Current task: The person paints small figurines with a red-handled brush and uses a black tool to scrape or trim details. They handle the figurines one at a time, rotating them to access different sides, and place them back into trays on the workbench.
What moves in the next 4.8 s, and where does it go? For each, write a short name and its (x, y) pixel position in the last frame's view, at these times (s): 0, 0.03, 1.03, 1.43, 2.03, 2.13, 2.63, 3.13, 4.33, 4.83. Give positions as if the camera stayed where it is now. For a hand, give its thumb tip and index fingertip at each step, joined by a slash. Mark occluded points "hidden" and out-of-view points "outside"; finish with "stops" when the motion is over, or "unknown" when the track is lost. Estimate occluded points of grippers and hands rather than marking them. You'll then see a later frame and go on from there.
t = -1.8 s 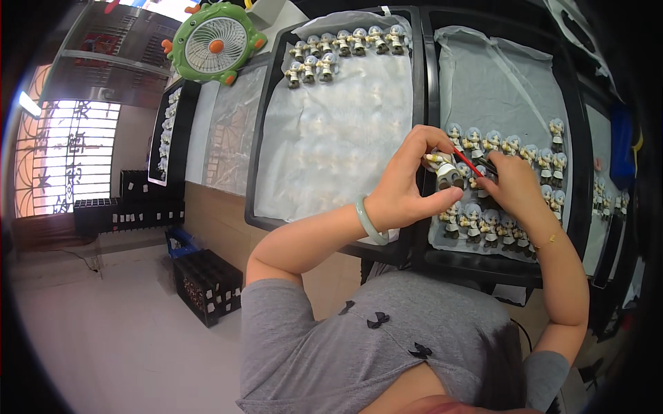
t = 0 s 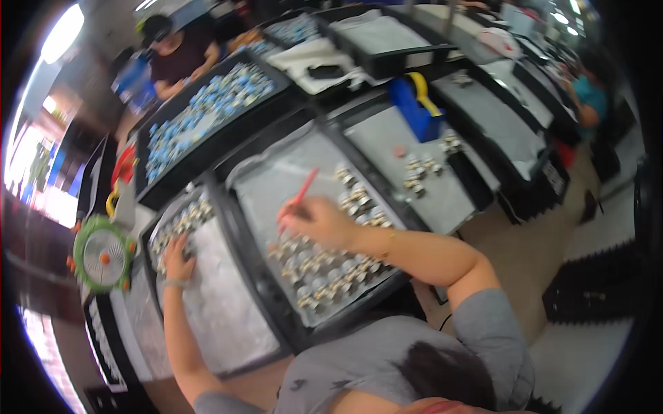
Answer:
red-handled brush: (299, 199) (296, 199) (370, 322) (305, 308) (357, 321) (357, 318) (444, 305) (404, 297) (263, 230) (265, 246)
black scraping tool: (301, 213) (299, 213) (337, 254) (375, 293) (379, 296) (366, 207) (375, 208) hidden hidden hidden
left hand: (194, 257)/(186, 232) (194, 258)/(187, 232) (194, 267)/(183, 244) (166, 269)/(145, 264) (166, 272)/(146, 266) (166, 272)/(147, 265) (171, 269)/(149, 261) (170, 272)/(147, 265) stops
right hand: (292, 218)/(289, 218) (288, 220)/(287, 220) (353, 283)/(335, 223) (315, 296)/(302, 268) (338, 320)/(331, 341) (345, 329)/(323, 338) (421, 337)/(501, 338) (364, 304)/(364, 295) (283, 239)/(278, 229) (286, 254)/(281, 245)

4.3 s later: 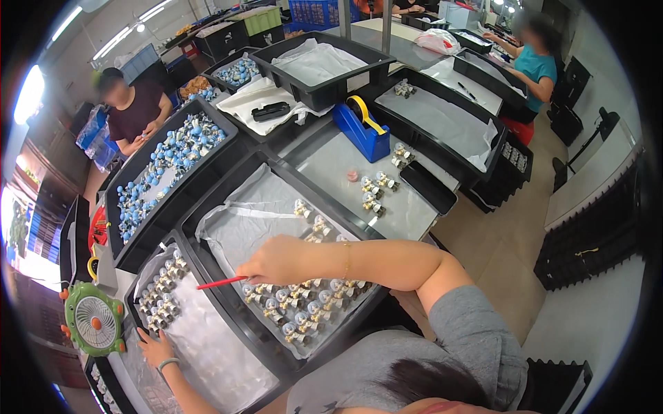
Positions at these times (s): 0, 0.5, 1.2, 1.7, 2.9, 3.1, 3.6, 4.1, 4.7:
red-handled brush: (234, 279) (240, 294) (248, 297) (251, 295) (274, 174) (265, 176) (256, 195) (229, 230) (308, 320)
black scraping tool: hidden hidden hidden hidden (288, 182) (281, 180) (270, 200) (262, 247) hidden
small white-haired figurine: (302, 209) (302, 209) (302, 209) (302, 209) hidden hidden (233, 239) (217, 319) (219, 321)
right hand: (254, 284)/(247, 276) (261, 298)/(254, 290) (269, 302)/(266, 293) (272, 300)/(269, 292) (270, 169)/(264, 171) (264, 179)/(257, 182) (253, 199)/(247, 201) (242, 259)/(227, 235) (277, 316)/(250, 301)

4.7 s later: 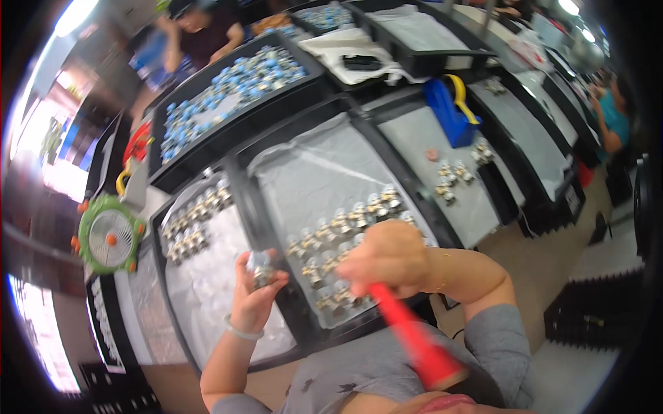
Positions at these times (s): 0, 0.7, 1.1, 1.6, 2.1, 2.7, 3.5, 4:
red-handled brush: (388, 305) (386, 301) (374, 340) (462, 303) (299, 231) (302, 234) (303, 237) hidden
black scraping tool: hidden hidden (388, 233) (382, 237) (331, 242) (331, 244) (331, 245) hidden
left hand: (272, 291)/(251, 251) (285, 286)/(268, 250) (285, 288)/(266, 251) (284, 288)/(265, 252) (287, 284)/(269, 251) (290, 280)/(272, 250) stops
right hand: (349, 289)/(331, 267) (354, 293)/(332, 277) (361, 308)/(332, 298) (392, 313)/(395, 289) (320, 254)/(322, 241) stops

